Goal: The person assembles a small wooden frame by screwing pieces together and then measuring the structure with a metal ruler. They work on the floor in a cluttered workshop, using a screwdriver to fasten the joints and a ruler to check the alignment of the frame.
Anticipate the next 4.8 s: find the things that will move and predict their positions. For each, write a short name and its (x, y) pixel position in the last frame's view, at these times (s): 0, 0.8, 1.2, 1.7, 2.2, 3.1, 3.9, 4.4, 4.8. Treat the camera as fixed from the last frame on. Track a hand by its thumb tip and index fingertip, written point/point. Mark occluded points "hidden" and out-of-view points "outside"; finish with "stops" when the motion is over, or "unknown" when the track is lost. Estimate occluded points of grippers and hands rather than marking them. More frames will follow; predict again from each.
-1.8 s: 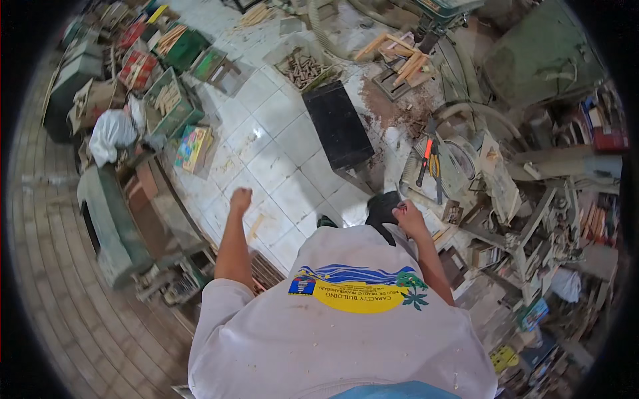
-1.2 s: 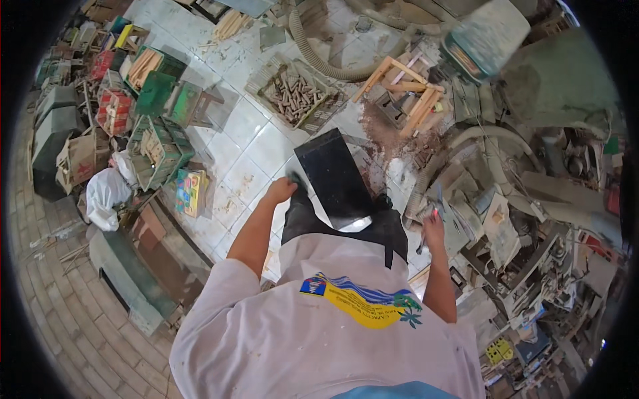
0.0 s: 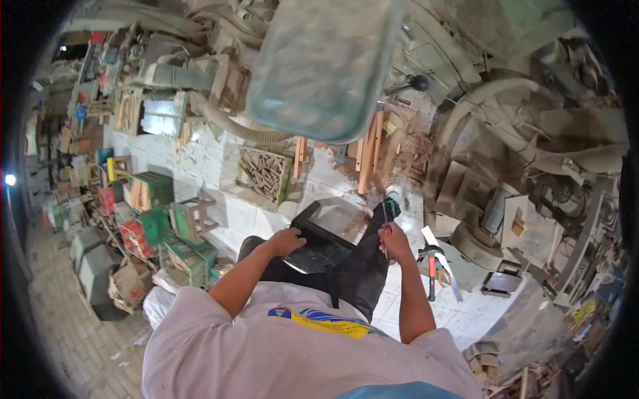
red-and-white handled screwdriver: (386, 229) (405, 232) (394, 197) (379, 145) (378, 152) (357, 225) (361, 264) (358, 247) (359, 245)
U-shaped wooden frame: (365, 152) (365, 152) (365, 152) (346, 118) (339, 131) (295, 183) (301, 225) (307, 217) (319, 197)
left hand: (304, 241)/(297, 233) (285, 160)/(277, 149) (313, 124)/(304, 113) (315, 134)/(308, 121) (306, 137)/(303, 132) (252, 189)/(251, 172) (242, 217)/(250, 198) (248, 193)/(249, 177) (273, 197)/(271, 191)
right hand: (380, 230)/(382, 228) (401, 228)/(413, 224) (381, 193)/(390, 189) (364, 157)/(389, 155) (362, 167)/(385, 169) (341, 218)/(365, 211) (341, 261)/(357, 248) (338, 251)/(348, 234) (339, 246)/(349, 233)

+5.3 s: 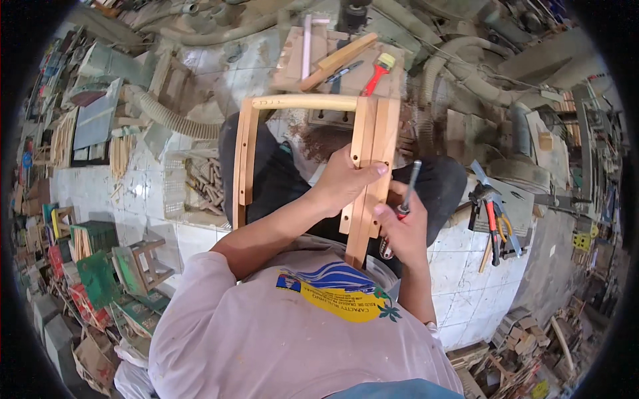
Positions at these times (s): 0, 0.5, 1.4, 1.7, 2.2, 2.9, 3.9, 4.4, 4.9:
red-and-white handled screwdriver: (402, 209) (377, 228) (373, 180) (380, 210) (392, 208) (389, 197) (383, 200) (381, 207) (376, 203)
U-shaped wooden frame: (319, 145) (288, 147) (286, 153) (290, 155) (293, 156) (292, 154) (269, 160) (272, 163) (266, 164)
left hand: (384, 167)/(383, 154) (320, 148)/(329, 144) (298, 137)/(314, 153) (301, 141)/(316, 150) (310, 150)/(326, 159) (317, 153)/(327, 161) (313, 162)/(328, 160) (310, 165)/(328, 169) (301, 165)/(325, 169)
right hand: (375, 206)/(383, 190) (359, 246)/(383, 214) (372, 208)/(381, 181) (396, 233)/(395, 211) (415, 229)/(411, 207) (414, 212)/(404, 192) (403, 205)/(401, 186) (411, 219)/(397, 193) (403, 231)/(402, 189)

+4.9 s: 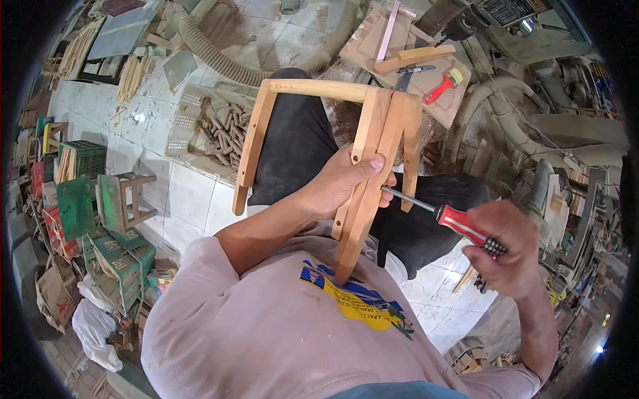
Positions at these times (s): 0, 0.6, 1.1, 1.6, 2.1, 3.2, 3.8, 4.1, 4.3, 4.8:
red-and-white handled screwdriver: (449, 216) (448, 204) (451, 198) (453, 207) (444, 214) (455, 239) (455, 223) (417, 198) (397, 175) (420, 189)
U-shaped wooden frame: (334, 135) (328, 133) (327, 128) (337, 130) (336, 127) (363, 124) (364, 124) (363, 125) (359, 118) (365, 132)
left hand: (380, 151)/(391, 161) (376, 145)/(386, 153) (376, 141)/(387, 148) (372, 146)/(381, 146) (369, 142)/(374, 147) (398, 164)/(395, 149) (399, 172)/(394, 157) (387, 162)/(385, 161) (373, 154)/(370, 151) (378, 148)/(371, 133)
right hand: (465, 249)/(477, 213) (479, 240)/(490, 210) (479, 230)/(498, 191) (476, 239)/(480, 201) (448, 235)/(451, 209) (457, 259)/(452, 238) (446, 228)/(456, 218) (390, 201)/(394, 198) (372, 182)/(374, 176) (395, 187)/(401, 181)

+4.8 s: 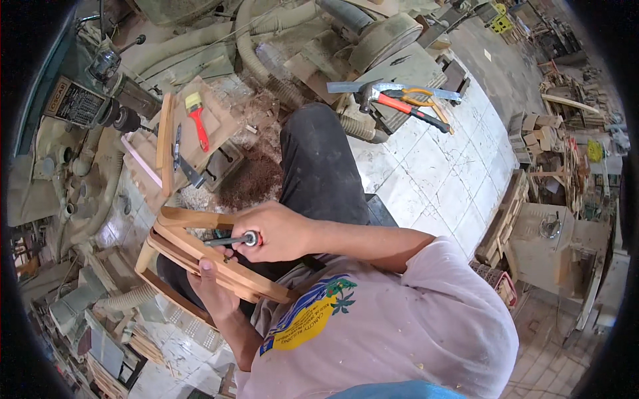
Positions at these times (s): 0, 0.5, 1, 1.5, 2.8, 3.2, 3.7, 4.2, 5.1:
red-and-white handled screwdriver: (243, 239) (231, 249) (251, 228) (415, 86) (394, 66) stops
U-shaped wooden frame: (195, 259) (194, 255) (193, 252) (191, 253) (185, 253) (188, 250) (183, 259) (145, 325) hidden
wooden leg piece with holes: (166, 143) (166, 143) (166, 143) (166, 143) (166, 143) (166, 143) (166, 143) (166, 143) (236, 93)
left hand: (205, 259)/(203, 243) (204, 256)/(199, 233) (204, 251)/(204, 238) (207, 250)/(209, 239) (207, 237)/(212, 215) (240, 219)/(205, 206) (245, 235)/(188, 227) (164, 333)/(139, 303) unknown
right hand: (241, 254)/(240, 243) (235, 258)/(232, 250) (252, 224)/(247, 220) (407, 65)/(406, 67) (188, 207)/(187, 190) (195, 226)/(186, 192) (189, 229)/(185, 203) (166, 141)/(167, 139) (228, 36)/(237, 40)

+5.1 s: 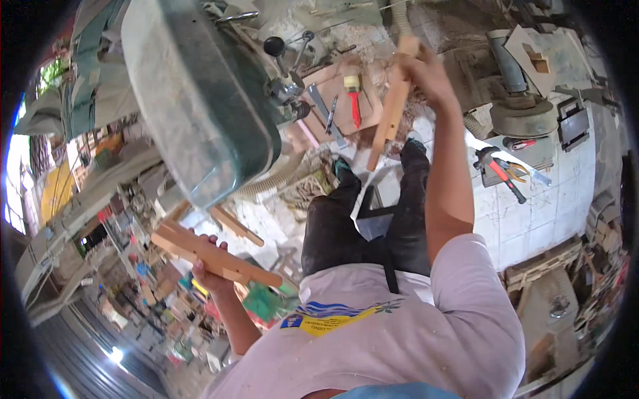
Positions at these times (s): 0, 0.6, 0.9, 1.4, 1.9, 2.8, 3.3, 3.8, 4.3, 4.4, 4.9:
U-shaped wooden frame: (210, 249) (224, 273) (229, 302) (272, 291) (395, 259) (405, 225) stops
wooden leg piece with holes: (393, 103) (358, 215) (313, 262) (352, 293) (447, 272) (449, 227) (444, 231) stops
left hand: (201, 264)/(192, 230) (205, 310)/(207, 261) (202, 322)/(207, 285) (230, 285)/(253, 273) (355, 251)/(360, 243) (382, 231)/(365, 225) (388, 232)/(369, 226) (385, 224)/(375, 215) (387, 222)/(373, 216) (387, 224)/(369, 219) (390, 231)/(369, 226)
right hand: (400, 58)/(405, 51) (326, 191)/(325, 179) (281, 257)/(284, 232) (327, 282)/(339, 258) (438, 253)/(444, 243) (444, 212)/(455, 206) (431, 227)/(448, 213) (432, 221)/(436, 212) (434, 219)/(444, 208) stops

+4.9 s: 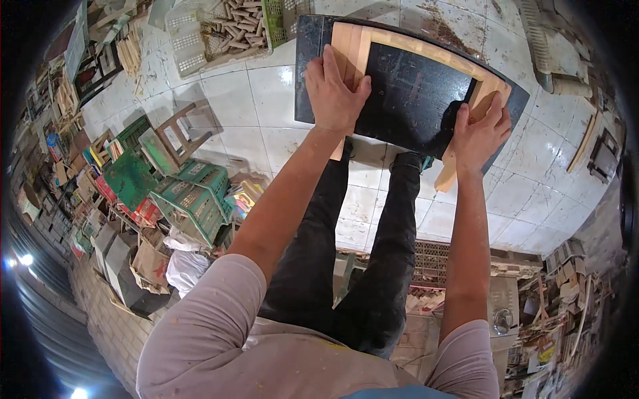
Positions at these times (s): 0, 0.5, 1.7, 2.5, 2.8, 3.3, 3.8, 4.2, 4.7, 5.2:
U-shaped wooden frame: (409, 70) (412, 71) (424, 71) (419, 67) stops
left hand: (366, 81)/(325, 49) (358, 72)/(323, 36) (356, 66)/(314, 28) (358, 54)/(320, 25) (347, 59)/(318, 43) (327, 45)/(315, 48) (315, 67)/(321, 59) (320, 79)/(322, 69) (318, 79)/(322, 70) (327, 82)/(326, 72)
right hand: (464, 105)/(497, 94) (463, 115)/(502, 103) (465, 108)/(503, 100) (467, 93)/(502, 89) (463, 112)/(499, 100) (485, 127)/(490, 115) (482, 137)/(488, 123) (482, 137)/(490, 123) (483, 136)/(490, 122) (475, 132)/(490, 123)

